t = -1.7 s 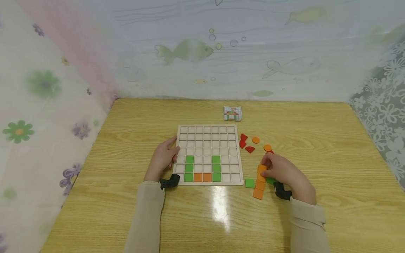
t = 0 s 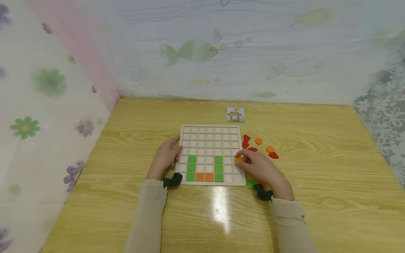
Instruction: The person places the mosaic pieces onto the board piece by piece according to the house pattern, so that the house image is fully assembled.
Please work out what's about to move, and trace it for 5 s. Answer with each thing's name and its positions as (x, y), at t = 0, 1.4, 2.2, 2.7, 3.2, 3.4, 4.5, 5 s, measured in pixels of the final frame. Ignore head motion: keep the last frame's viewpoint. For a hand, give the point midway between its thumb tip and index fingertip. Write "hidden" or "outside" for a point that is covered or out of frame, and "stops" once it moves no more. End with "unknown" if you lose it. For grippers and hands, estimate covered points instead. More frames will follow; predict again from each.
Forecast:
orange square tile: (239, 160) (206, 149) (194, 149) stops
right hand: (234, 162) (203, 148) (193, 146) (193, 148) (193, 148) (192, 147) (210, 148) (223, 153)

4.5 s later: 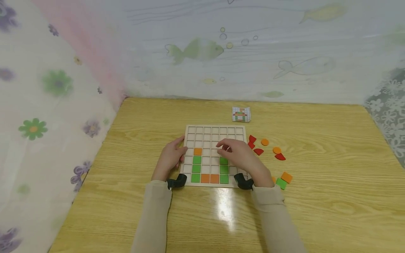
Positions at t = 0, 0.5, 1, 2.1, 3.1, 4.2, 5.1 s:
orange square tile: (274, 180) hidden hidden (270, 181) (265, 178) (249, 152) (227, 151)
right hand: (215, 150) (228, 154) (246, 159) (267, 179) (262, 178) (244, 152) (224, 151)

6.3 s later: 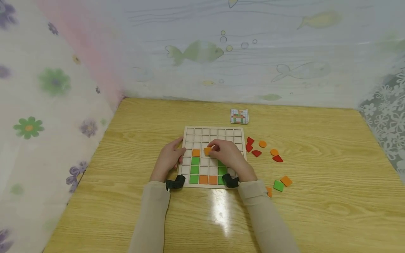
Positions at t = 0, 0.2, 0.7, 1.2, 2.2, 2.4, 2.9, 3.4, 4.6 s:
right hand: (206, 150) (205, 151) (204, 153) (204, 154) (209, 153) (213, 156) (225, 165) (237, 170) (262, 194)

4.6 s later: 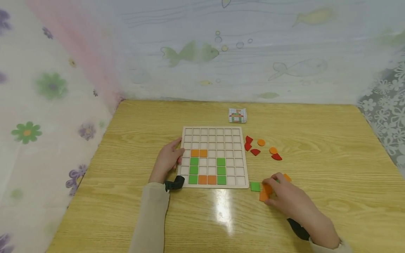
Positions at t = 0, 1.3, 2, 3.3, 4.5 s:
orange square tile: (268, 189) (259, 169) (238, 164) (220, 153) (214, 152)
right hand: (261, 193) (253, 172) (235, 163) (218, 152) (213, 153)

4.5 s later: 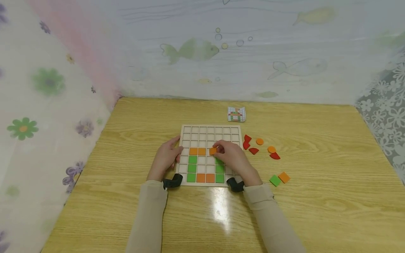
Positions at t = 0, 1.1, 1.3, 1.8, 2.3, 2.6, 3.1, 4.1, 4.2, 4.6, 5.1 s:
orange square tile: (262, 191) (262, 191) (262, 191) (262, 191) (262, 191) (262, 191) (262, 191) (264, 186) (264, 186) (264, 185) (264, 182)
right hand: (212, 152) (209, 152) (208, 150) (215, 156) (232, 162) (242, 168) (255, 182) (258, 186) (258, 186) (258, 186) (261, 184)

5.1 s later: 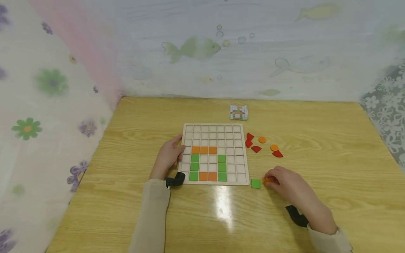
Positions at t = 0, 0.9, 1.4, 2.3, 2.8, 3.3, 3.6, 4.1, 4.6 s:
orange square tile: (267, 181) (256, 164) (245, 158) (229, 153) (225, 150) (224, 150) (223, 149) stops
right hand: (263, 183) (253, 166) (240, 159) (226, 151) (223, 148) stops

